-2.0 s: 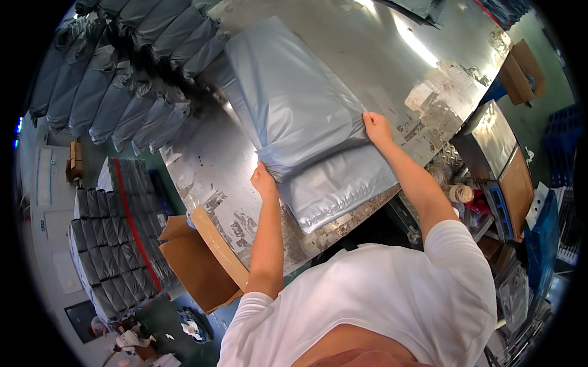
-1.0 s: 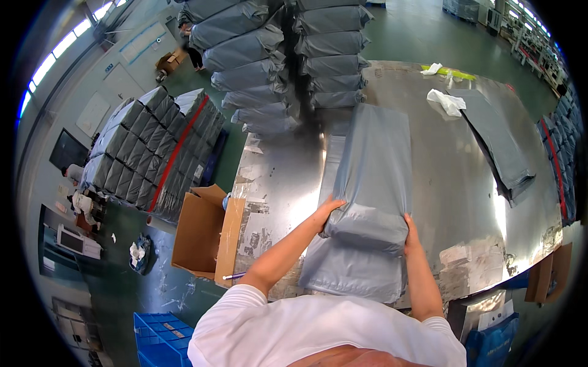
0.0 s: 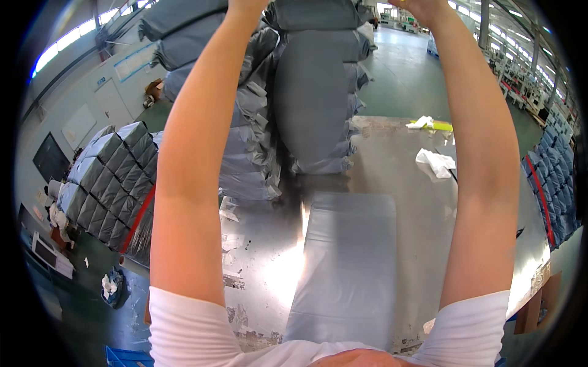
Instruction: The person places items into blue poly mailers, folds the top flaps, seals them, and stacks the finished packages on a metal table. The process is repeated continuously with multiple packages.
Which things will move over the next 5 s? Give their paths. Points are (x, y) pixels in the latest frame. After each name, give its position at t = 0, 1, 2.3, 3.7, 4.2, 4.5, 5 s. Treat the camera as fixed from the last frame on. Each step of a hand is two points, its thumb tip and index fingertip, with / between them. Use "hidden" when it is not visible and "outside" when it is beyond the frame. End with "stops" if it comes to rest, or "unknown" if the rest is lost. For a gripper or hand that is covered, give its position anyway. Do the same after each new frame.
gray poly mailer: (345, 266) (363, 285) outside outside outside outside (339, 334)
blue Manhua tissue pack: hidden hidden (391, 310) (342, 311) (333, 352) (330, 363) (329, 356)
left hand: outside (336, 251)/(340, 233) (307, 291)/(306, 279) (302, 348)/(304, 348) (292, 356)/(306, 350) (282, 353)/(288, 348) (301, 294)/(300, 291)
right hand: outside (374, 351)/(377, 344) (461, 257)/(471, 244) (376, 352)/(369, 354) (371, 363)/(359, 358) (377, 359)/(375, 357) (387, 302)/(387, 299)

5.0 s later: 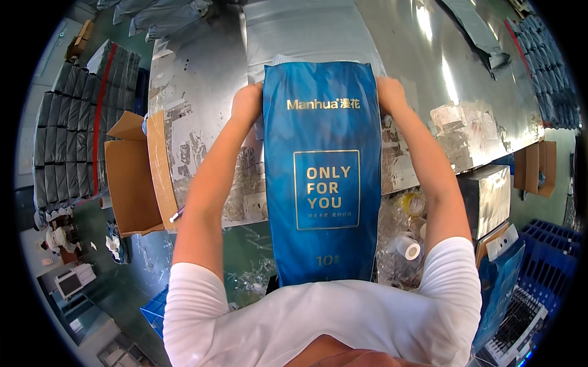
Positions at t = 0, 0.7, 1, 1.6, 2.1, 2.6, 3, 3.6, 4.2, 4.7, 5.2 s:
gray poly mailer: (311, 37) (301, 40) (298, 44) (322, 143) (326, 122) (314, 134) (322, 145) (332, 128) (349, 94) (339, 52) (326, 38)
left hand: (263, 95)/(261, 92) (261, 92)/(260, 87) (264, 107)/(264, 108) (273, 216)/(271, 216) (283, 211)/(277, 203) (278, 200)/(278, 203) (277, 203)/(279, 204) (265, 207)/(269, 204) (262, 178)/(273, 175) (247, 105)/(252, 123) (263, 105)/(266, 104)
right hand: (377, 88)/(376, 86) (374, 82)/(374, 82) (368, 102)/(371, 98) (378, 204)/(380, 195) (329, 206)/(333, 196) (340, 186)/(346, 183) (304, 192)/(302, 192) (377, 261)/(377, 259) (396, 174)/(389, 168) (396, 113)/(390, 126) (365, 114)/(363, 101)

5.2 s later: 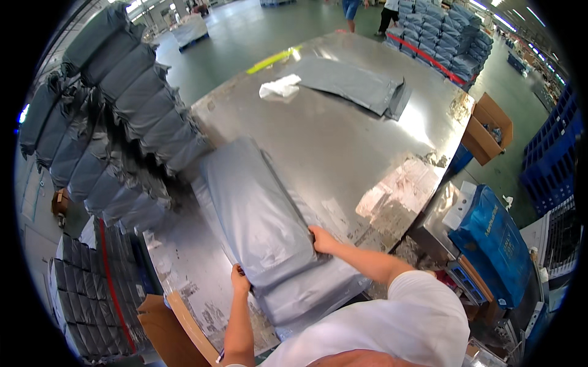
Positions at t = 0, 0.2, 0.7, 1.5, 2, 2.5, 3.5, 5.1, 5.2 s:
gray poly mailer: (255, 213) (260, 212) (197, 264) (176, 272) (172, 256) (188, 286) stops
gray poly mailer: (312, 295) (312, 295) (312, 295) (312, 295) (312, 295) (286, 233) (266, 218) (278, 261) (278, 261)
blue Manhua tissue pack: (492, 243) (492, 243) (492, 243) (492, 243) (492, 243) (492, 243) (400, 222) (256, 238) (257, 239)
left hand: (243, 268)/(245, 266) (238, 254)/(246, 247) (202, 305)/(199, 284) (230, 336)/(214, 321) (211, 313)/(197, 298) (272, 244)/(260, 229) (285, 253)/(279, 238) (244, 255)/(246, 254) (243, 255)/(245, 254)
right hand: (311, 242)/(306, 234) (312, 225)/(307, 221) (289, 269)/(283, 245) (213, 291)/(217, 266) (195, 271)/(200, 249) (361, 218)/(362, 201) (353, 193)/(353, 196) (287, 228)/(288, 230) (286, 227)/(287, 228)

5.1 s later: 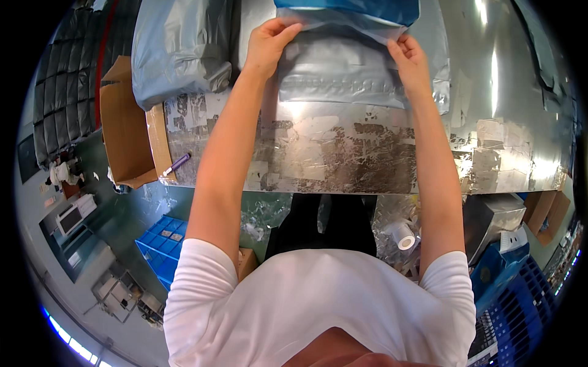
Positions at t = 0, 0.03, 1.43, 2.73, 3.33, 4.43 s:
gray poly mailer: (340, 69) (340, 69) (340, 69) outside (362, 109) (372, 34)
blue Manhua tissue pack: (347, 11) (347, 14) (357, 167) (342, 198) (342, 198) hidden
left hand: (297, 27)/(300, 27) (295, 25)/(298, 26) (297, 124)/(303, 115) (303, 92)/(303, 89) (292, 199)/(292, 193) (290, 135)/(284, 141)
right hand: (393, 42)/(389, 45) (394, 40)/(390, 42) (432, 150)/(430, 143) (423, 95)/(420, 89) (399, 206)/(401, 196) (354, 88)/(363, 79)

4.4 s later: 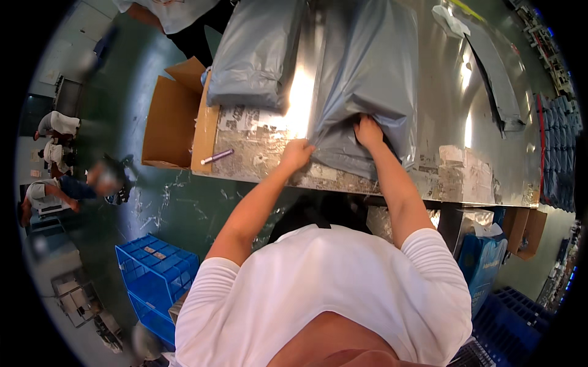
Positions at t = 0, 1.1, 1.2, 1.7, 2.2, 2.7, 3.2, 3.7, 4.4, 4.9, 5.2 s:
gray poly mailer: (372, 87) (380, 88) (382, 88) (385, 79) (379, 61) (380, 51) (277, 14) (247, 33) stops
gray poly mailer: hidden hidden hidden (361, 144) (361, 144) (361, 144) (361, 144) (373, 69) (376, 66) (358, 65) (334, 73)
blue Manhua tissue pack: (481, 271) (481, 271) (481, 271) (481, 271) (481, 271) (481, 271) (481, 271) (481, 271) (487, 247) (451, 76) (389, 53)
left hand: (312, 148)/(306, 153) (310, 136)/(325, 131) (326, 136)/(346, 140) (315, 129)/(323, 128) (325, 79)/(321, 93) (351, 50)/(349, 51) (214, 70)/(220, 56) (353, 97)/(358, 77) (362, 109)/(368, 94) (356, 125)/(363, 108) (353, 125)/(358, 109)
right hand: (357, 123)/(363, 118) (411, 213)/(414, 202) (419, 178)/(413, 161) (415, 162)/(413, 158) (411, 114)/(409, 127) (415, 79)/(402, 77) (321, 76)/(331, 59) (346, 130)/(346, 121) (480, 198)/(480, 193) (434, 37)/(436, 26) (423, 94)/(428, 96)

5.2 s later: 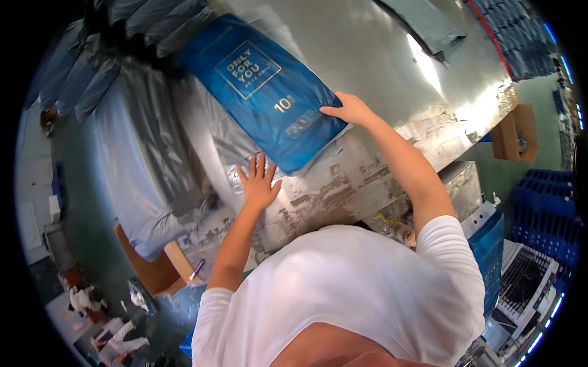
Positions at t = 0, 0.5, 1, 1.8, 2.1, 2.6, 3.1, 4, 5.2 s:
gray poly mailer: (234, 147) (234, 147) (234, 147) (234, 147) (234, 147) (250, 104) (259, 106) (277, 121) (276, 154)
blue Manhua tissue pack: (262, 92) (252, 108) (234, 222) (292, 198) (296, 212) (298, 216) (298, 216) hidden hidden
left hand: (278, 181)/(273, 163) (241, 158)/(242, 151) (223, 229)/(216, 221) (235, 221)/(243, 210) (247, 215)/(253, 208) (228, 147)/(229, 144) (236, 164)/(234, 161) (257, 226)/(248, 228) (257, 235)/(260, 237)
right hand: (325, 106)/(336, 96) (314, 127)/(314, 117) (333, 190)/(333, 181) (360, 184)/(350, 178) (354, 181)/(341, 180) (319, 112)/(321, 109) (327, 134)/(330, 130) (359, 235)/(360, 229) (277, 242)/(277, 234)

